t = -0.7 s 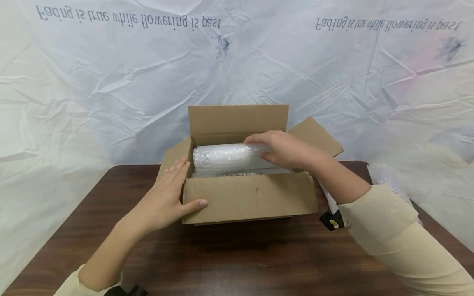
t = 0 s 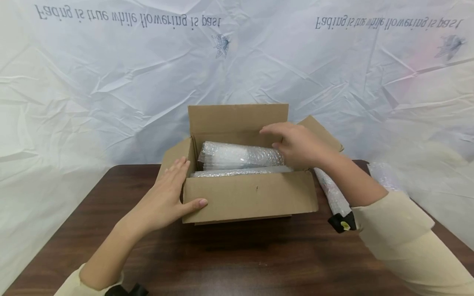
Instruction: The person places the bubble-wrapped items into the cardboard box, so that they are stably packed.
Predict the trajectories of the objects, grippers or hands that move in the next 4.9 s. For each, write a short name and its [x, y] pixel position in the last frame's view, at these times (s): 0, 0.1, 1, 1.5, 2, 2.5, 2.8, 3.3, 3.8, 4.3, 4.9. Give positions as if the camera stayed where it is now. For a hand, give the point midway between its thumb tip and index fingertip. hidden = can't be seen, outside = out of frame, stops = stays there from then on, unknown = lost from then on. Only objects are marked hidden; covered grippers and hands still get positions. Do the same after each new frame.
bubble-wrapped item with pink band: [334, 194] [334, 194] [334, 194] [334, 194] [336, 190] [338, 191] [342, 186] [355, 165] [369, 146] [386, 124] [370, 109]
right hand: [270, 138] [281, 132] [367, 137] [347, 168] [340, 185] [341, 186] [349, 180] [367, 159] [385, 142] [404, 124] [386, 112]

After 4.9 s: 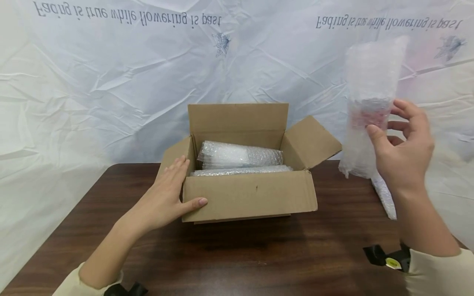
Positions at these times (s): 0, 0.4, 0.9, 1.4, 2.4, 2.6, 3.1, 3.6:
bubble-wrapped item with pink band: [370, 111] [339, 104] [283, 116] [249, 141] [242, 158] stops
right hand: [386, 113] [356, 111] [303, 120] [269, 139] [253, 154] [256, 150] [296, 135] [361, 133]

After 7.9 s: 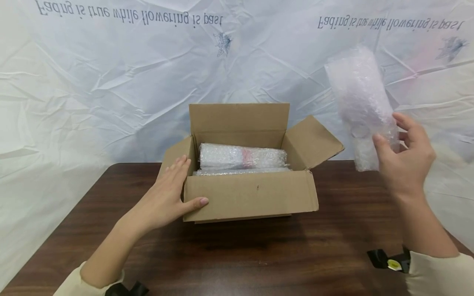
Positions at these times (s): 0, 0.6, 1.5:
pale lavender bubble-wrapped item: [363, 109] [325, 108] [253, 137]
right hand: [392, 123] [353, 122] [285, 141]

